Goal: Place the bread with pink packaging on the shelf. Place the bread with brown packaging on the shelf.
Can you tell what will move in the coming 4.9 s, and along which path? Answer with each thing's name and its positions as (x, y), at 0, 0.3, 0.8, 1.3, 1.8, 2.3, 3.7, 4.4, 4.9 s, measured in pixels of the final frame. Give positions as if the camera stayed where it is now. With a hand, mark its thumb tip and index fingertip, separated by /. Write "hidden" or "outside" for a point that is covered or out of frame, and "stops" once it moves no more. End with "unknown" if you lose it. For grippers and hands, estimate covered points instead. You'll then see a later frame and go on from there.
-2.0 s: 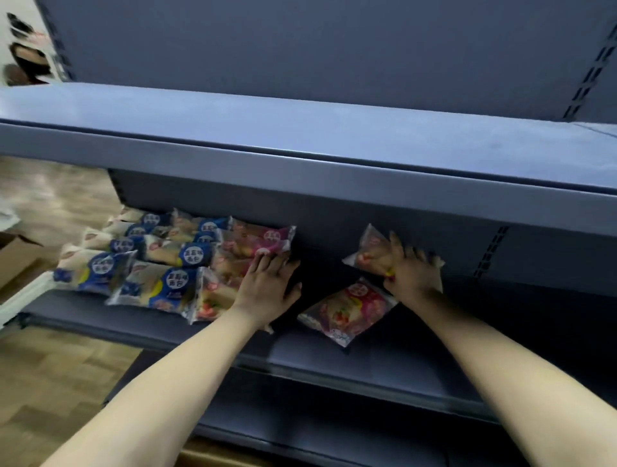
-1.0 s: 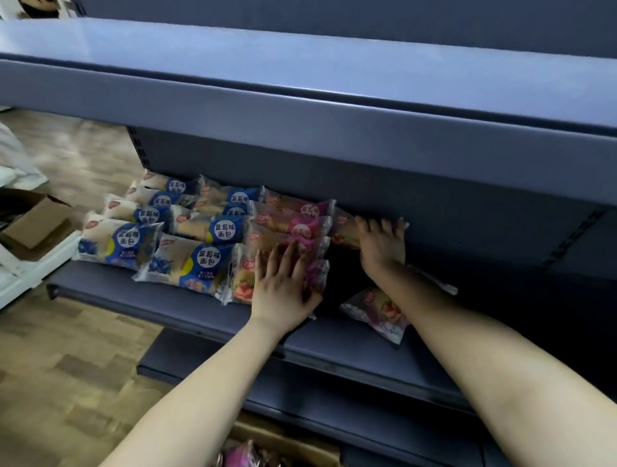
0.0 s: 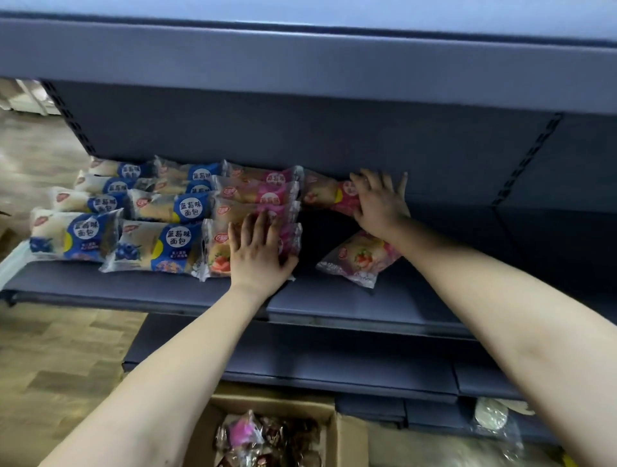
pink-wrapped strawberry bread: (363, 255) (363, 255) (382, 254) (363, 264) (345, 212) (331, 215) (331, 222) stops
left hand: (293, 253)/(271, 223) (349, 245)/(336, 209) (387, 285)/(364, 235) (351, 294)/(364, 235) (299, 241)/(270, 200) (291, 254)/(265, 224) (205, 390)/(201, 366) outside outside
right hand: (357, 208)/(355, 171) (418, 219)/(421, 187) (409, 274)/(415, 219) (375, 285)/(365, 224) (347, 231)/(357, 187) (336, 223)/(326, 199) (215, 350)/(207, 330) outside/(251, 463) outside/(242, 458)

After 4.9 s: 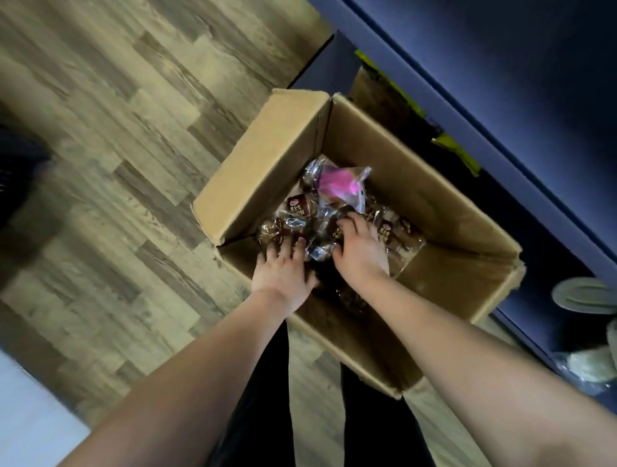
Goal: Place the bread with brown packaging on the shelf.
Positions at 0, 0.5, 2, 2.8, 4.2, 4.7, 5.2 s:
left hand: (314, 267)/(300, 232) (327, 196)/(308, 156) unknown
right hand: (337, 245)/(340, 216) (336, 200)/(337, 164) unknown

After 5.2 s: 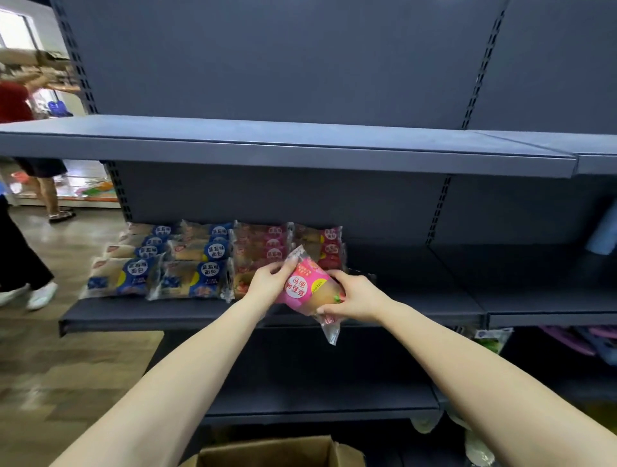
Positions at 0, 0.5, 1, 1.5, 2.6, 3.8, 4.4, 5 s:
pink-wrapped strawberry bread: (310, 289) (295, 273) (285, 318) (310, 266) (324, 269) stops
left hand: (299, 256)/(293, 263) (304, 305)/(299, 300) (267, 330)/(271, 314) (260, 274)/(259, 258) (287, 288)/(280, 269) (291, 283)/(281, 268) (291, 283)/(280, 267) (292, 286)/(280, 277)
right hand: (316, 312)/(324, 274) (300, 291)/(308, 270) (311, 344)/(286, 289) (314, 285)/(319, 242) (307, 280)/(314, 248) (309, 279)/(313, 264) (304, 276)/(307, 252) (333, 285)/(330, 271)

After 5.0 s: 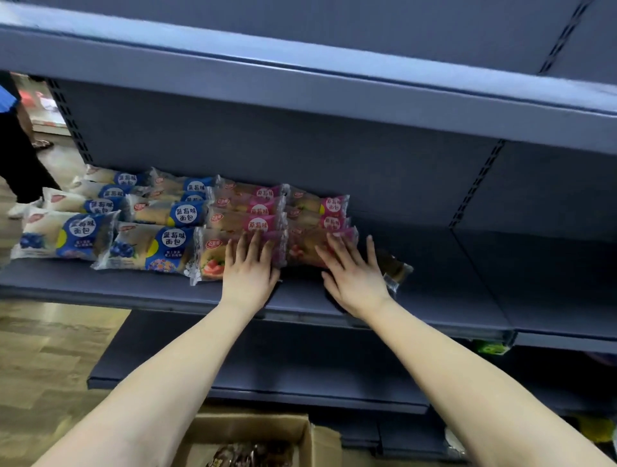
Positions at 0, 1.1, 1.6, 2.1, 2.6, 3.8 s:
small brown-wrapped bread: (391, 270) (405, 273) (404, 264) (377, 264) (345, 265) (364, 263)
left hand: (275, 269)/(263, 254) (403, 252)/(396, 255) (399, 261)/(393, 255) (341, 252)/(342, 245) (359, 228)/(347, 208) (361, 257)/(359, 245)
right hand: (326, 274)/(325, 255) (414, 293)/(414, 244) (403, 290)/(410, 248) (377, 285)/(391, 256) (369, 296)/(376, 256) (366, 290)/(367, 239)

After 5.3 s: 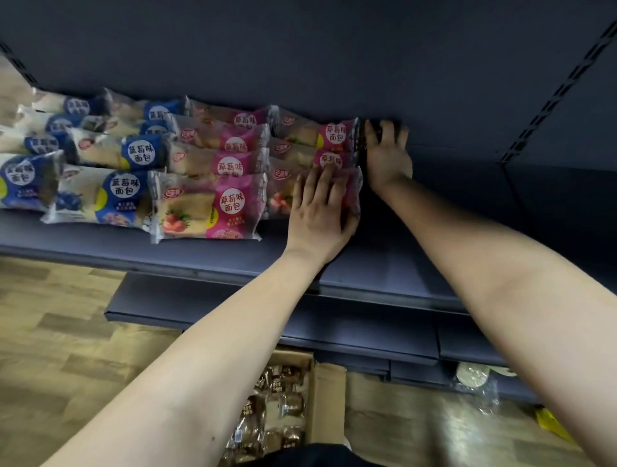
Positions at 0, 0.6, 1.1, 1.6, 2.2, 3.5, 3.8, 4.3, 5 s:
small brown-wrapped bread: hidden hidden hidden hidden hidden (234, 385) (193, 377) (48, 295) (385, 205)
small brown-wrapped bread: hidden hidden hidden hidden hidden (222, 414) (172, 395) outside (292, 220)
left hand: (350, 211)/(335, 183) (347, 224)/(332, 192) (163, 287)/(154, 257) (123, 447)/(105, 408) outside/(202, 443) (217, 427)/(214, 416) (181, 407)/(165, 399) (13, 341)/outside (310, 220)/(297, 204)
right hand: (371, 160)/(375, 119) (365, 194)/(378, 148) (211, 269)/(201, 241) (138, 396)/(127, 368) (236, 427)/(226, 399) (230, 390)/(238, 376) (192, 389)/(200, 368) (40, 325)/(47, 282) (368, 211)/(390, 192)

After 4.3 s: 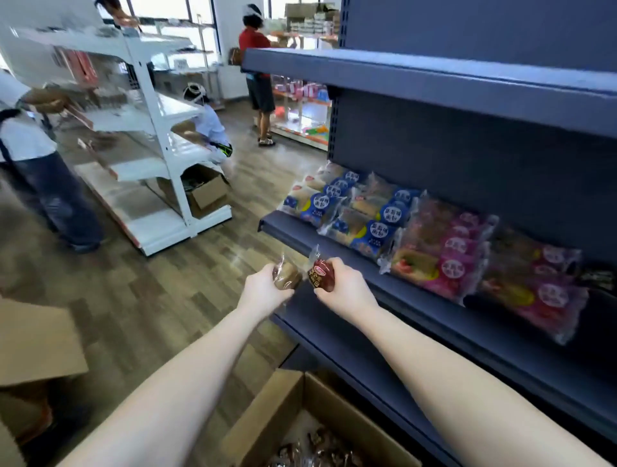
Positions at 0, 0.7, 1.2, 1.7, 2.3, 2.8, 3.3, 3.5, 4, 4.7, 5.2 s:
small brown-wrapped bread: (321, 273) outside outside outside outside (608, 292) outside outside stops
small brown-wrapped bread: (284, 274) (525, 300) outside outside outside outside outside outside (610, 378) (604, 319) (588, 355)
left hand: (293, 290)/(279, 273) (551, 306)/(529, 290) outside outside outside (603, 386)/outside (614, 398)/(614, 359) outside outside (613, 314)/(598, 304) outside/(601, 341)
right hand: (316, 288)/(325, 266) (616, 322)/outside outside outside outside (582, 305)/(587, 266) outside outside outside (584, 360)/outside (593, 410)/outside

